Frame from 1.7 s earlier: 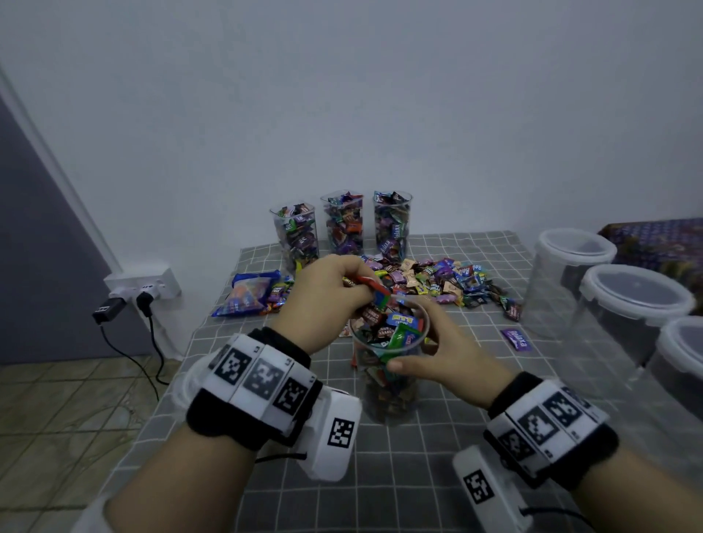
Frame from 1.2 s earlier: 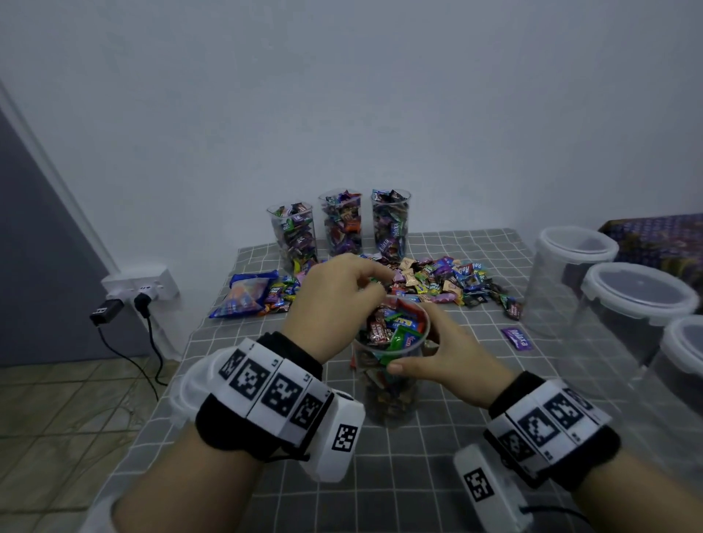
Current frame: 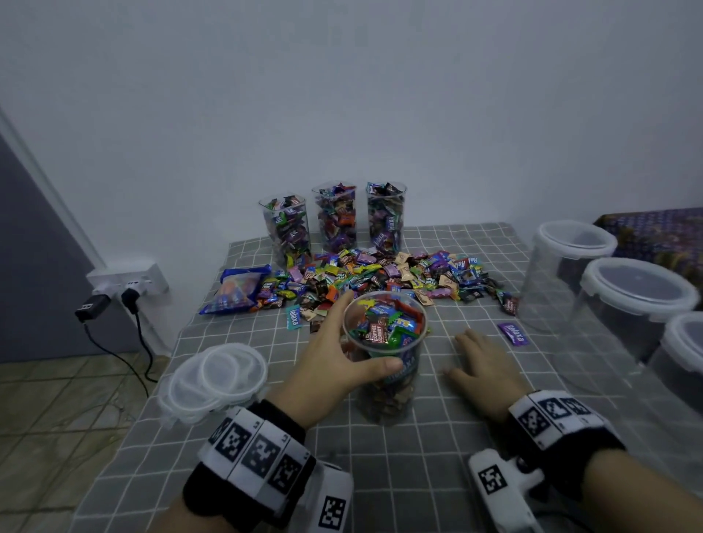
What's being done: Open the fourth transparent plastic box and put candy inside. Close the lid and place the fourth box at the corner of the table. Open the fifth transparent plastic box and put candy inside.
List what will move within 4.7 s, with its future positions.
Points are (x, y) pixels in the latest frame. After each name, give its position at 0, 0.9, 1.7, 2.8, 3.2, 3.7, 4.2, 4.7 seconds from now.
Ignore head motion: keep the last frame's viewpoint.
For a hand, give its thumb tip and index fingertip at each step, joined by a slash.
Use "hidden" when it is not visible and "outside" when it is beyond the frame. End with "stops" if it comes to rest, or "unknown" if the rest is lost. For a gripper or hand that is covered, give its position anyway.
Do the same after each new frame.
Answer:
clear plastic box full of candy: (386, 356) (422, 227) (427, 214) stops
clear round plastic box: (558, 281) (558, 281) (558, 281) (558, 279) (528, 247) (397, 315) (377, 351) (376, 355)
round translucent clip lid: (576, 237) (576, 237) (576, 237) (576, 234) (539, 202) (408, 258) (378, 301) (374, 312)
red and green wrapped candy: (409, 311) (435, 183) (438, 183) (440, 182) (440, 182) (440, 182) hidden hidden
left hand: (404, 371)/(361, 290) (443, 216)/(408, 199) (446, 202)/(414, 191) (585, 264)/(543, 222) (535, 231)/(496, 191) (405, 299)/(385, 243) (387, 346)/(353, 283) (348, 306)/(337, 332)
right hand: (441, 363)/(453, 331) (436, 369)/(453, 331) (437, 366)/(453, 326) (444, 364)/(444, 327) (439, 367)/(452, 326) (438, 367)/(452, 330) (438, 365)/(453, 332) (392, 268)/(385, 278)

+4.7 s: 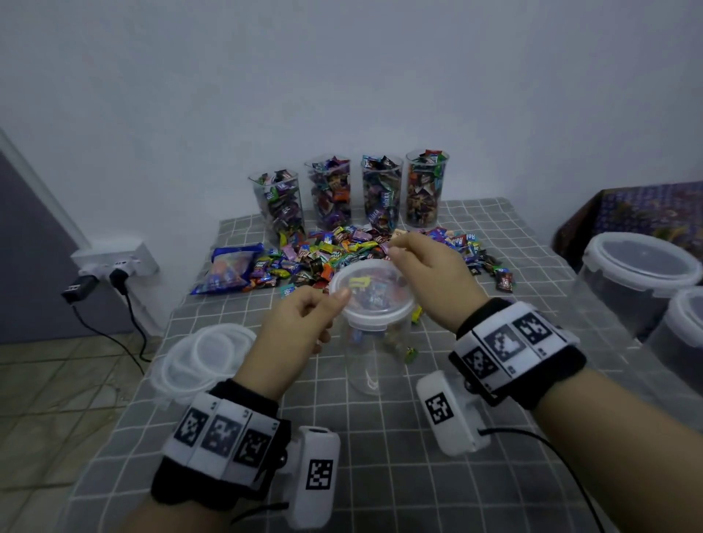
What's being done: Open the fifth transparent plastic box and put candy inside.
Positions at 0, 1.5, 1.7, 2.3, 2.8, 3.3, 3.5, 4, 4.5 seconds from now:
round translucent clip lid: (373, 290) (366, 282) (303, 249) (238, 343) (248, 330) hidden hidden hidden hidden
pile of colorful wrapped candies: (357, 251) (357, 251) (357, 251) (357, 251) (357, 251) (357, 251) (357, 251) (377, 236) (371, 237)
left hand: (345, 284)/(334, 312) (392, 314)/(341, 225) (334, 280)/(278, 209) (251, 377)/(225, 309) (277, 343)/(230, 287) (324, 280)/(296, 268) (326, 265)/(298, 264) (317, 256)/(279, 265) (309, 250)/(275, 245)
right hand: (390, 245)/(383, 255) (366, 358)/(362, 285) (368, 357)/(367, 290) (370, 363)/(375, 296) (377, 375)/(376, 310) (458, 302)/(493, 291) (433, 307)/(463, 298) (445, 245)/(470, 238) (428, 244)/(447, 232)

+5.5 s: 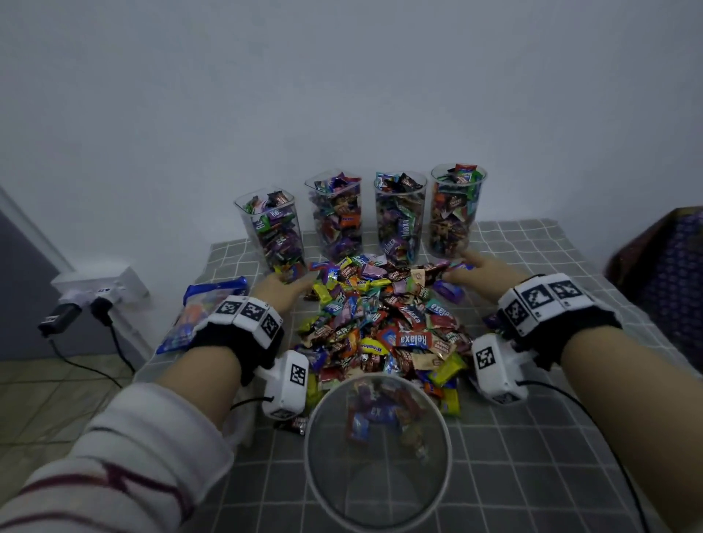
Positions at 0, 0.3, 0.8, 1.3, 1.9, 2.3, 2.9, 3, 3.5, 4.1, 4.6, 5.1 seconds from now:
pile of colorful wrapped candies: (379, 327) (377, 327) (378, 324) (371, 333) (389, 337) (414, 345) (402, 360) (404, 364) (383, 362) (374, 364) (378, 374) (374, 378)
left hand: (314, 280)/(294, 284) (303, 279)/(271, 275) (336, 289)/(310, 292) (362, 281)/(337, 261) (385, 267)/(365, 255) (395, 285)/(377, 259) (402, 317)/(386, 294) (407, 326)/(391, 303) (282, 245)/(280, 264) (250, 279)/(243, 320) (355, 358)/(339, 313) (320, 332)/(317, 323)
right hand: (443, 275)/(459, 251) (431, 277)/(454, 252) (409, 305)/(407, 292) (369, 298)/(375, 268) (405, 299)/(404, 289) (438, 294)/(451, 272) (420, 310)/(416, 297) (419, 313)/(413, 294) (497, 330)/(512, 315) (434, 345)/(445, 317) (407, 363)/(416, 307) (443, 351)/(434, 345)

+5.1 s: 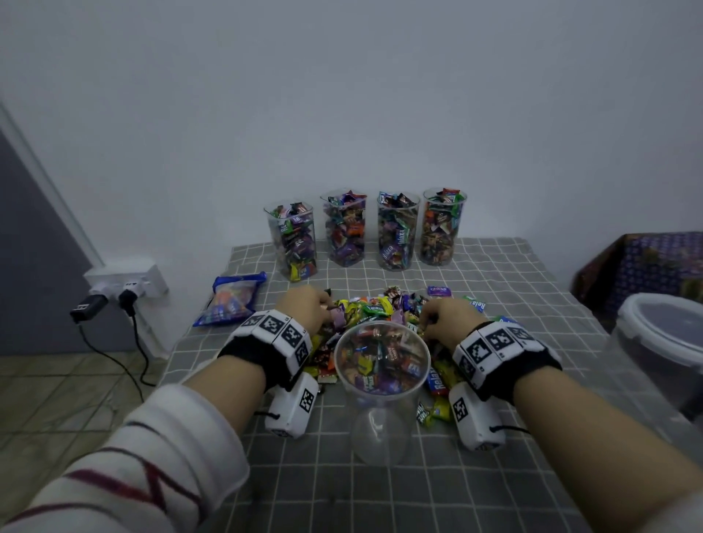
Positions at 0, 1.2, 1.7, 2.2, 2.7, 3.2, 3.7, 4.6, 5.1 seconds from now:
clear round plastic box: (381, 392) (381, 392) (381, 392) (377, 373) stops
pile of colorful wrapped candies: (379, 324) (372, 374) (372, 374) (372, 374) (372, 374) (372, 374) (372, 374) (372, 374) (381, 345)
handful of candies with blue and dark wrappers: (428, 319) (392, 305) (383, 439) (377, 424) (380, 428) (377, 429) hidden hidden hidden
handful of candies with a purple wrapper: (333, 315) (341, 310) (343, 308) (358, 279) (357, 312) (376, 426) stops
left hand: (333, 310)/(330, 305) (337, 315)/(341, 313) (337, 310)/(344, 311) (344, 281)/(354, 282) (380, 312)/(391, 307) (366, 292)/(376, 322) (247, 397)/(249, 404) (331, 386)/(345, 360) (353, 369)/(355, 320)
right hand: (428, 327)/(421, 324) (381, 309)/(371, 296) (370, 351)/(376, 302) (357, 383)/(387, 296) (356, 389)/(386, 296) (360, 384)/(390, 300) (353, 392)/(387, 303) (428, 325)/(430, 308) (403, 379)/(399, 332)

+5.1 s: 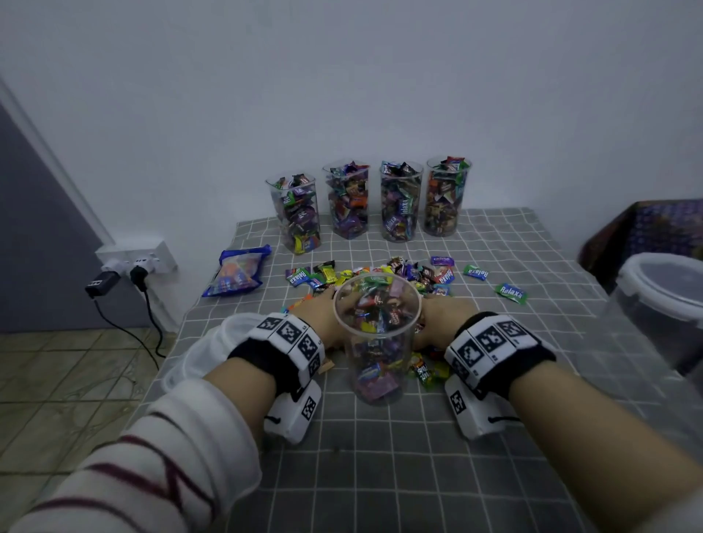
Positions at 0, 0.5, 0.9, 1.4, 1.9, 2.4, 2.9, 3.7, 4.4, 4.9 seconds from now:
handful of candies with black, white and yellow wrappers: hidden (428, 313) (429, 292) (400, 239) (365, 288) (370, 357) stops
handful of candies with a brown wrapper: hidden hidden (331, 285) (341, 255) (331, 256) (344, 254) (368, 300) hidden hidden hidden
left hand: (356, 335)/(357, 289) (337, 310)/(336, 317) (330, 282)/(331, 286) (325, 256)/(330, 260) (316, 260)/(322, 262) (327, 255)/(333, 259) (369, 274)/(378, 270) (350, 270)/(349, 248) (361, 312)/(358, 309) (359, 292)/(344, 304)
right hand: (405, 344)/(401, 300) (422, 313)/(414, 314) (431, 287)/(421, 287) (405, 249)/(393, 247) (368, 287)/(361, 284) (351, 337)/(384, 253) (356, 346)/(382, 271) (410, 279)/(423, 260) (386, 318)/(385, 300) (401, 300)/(403, 305)

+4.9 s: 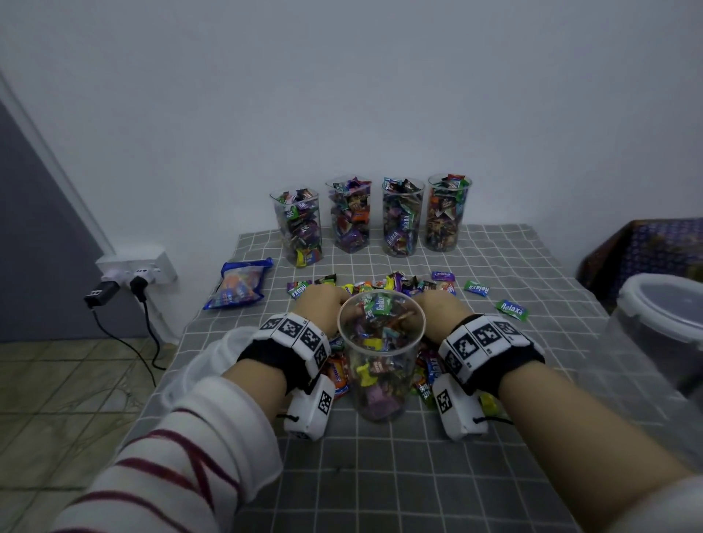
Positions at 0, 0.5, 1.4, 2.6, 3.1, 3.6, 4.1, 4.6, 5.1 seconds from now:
handful of candies with a red and teal wrapper: hidden (337, 291) (370, 262) hidden hidden hidden hidden hidden hidden
handful of mixed wrapped candies: hidden (426, 298) (378, 315) (383, 378) (381, 372) stops
handful of candies with dark wrappers: hidden hidden hidden hidden hidden hidden (338, 347) (335, 334) (325, 299)
handful of candies with purple and red wrappers: hidden hidden hidden hidden hidden hidden (432, 352) (438, 337) (454, 291)
left hand: (361, 306)/(345, 319) (345, 288)/(340, 301) (361, 258)/(367, 249) (314, 252)/(328, 245) (342, 334)/(342, 316) (344, 385)/(347, 354) (344, 348)/(339, 349) (342, 330)/(345, 329) (329, 300)/(329, 284)
right hand: (403, 315)/(404, 320) (420, 309)/(420, 315) (385, 316)/(384, 272) (375, 358)/(394, 293) (439, 318)/(451, 283) (422, 391)/(425, 326) (432, 359)/(438, 349) (439, 342)/(441, 341) (452, 297)/(454, 307)

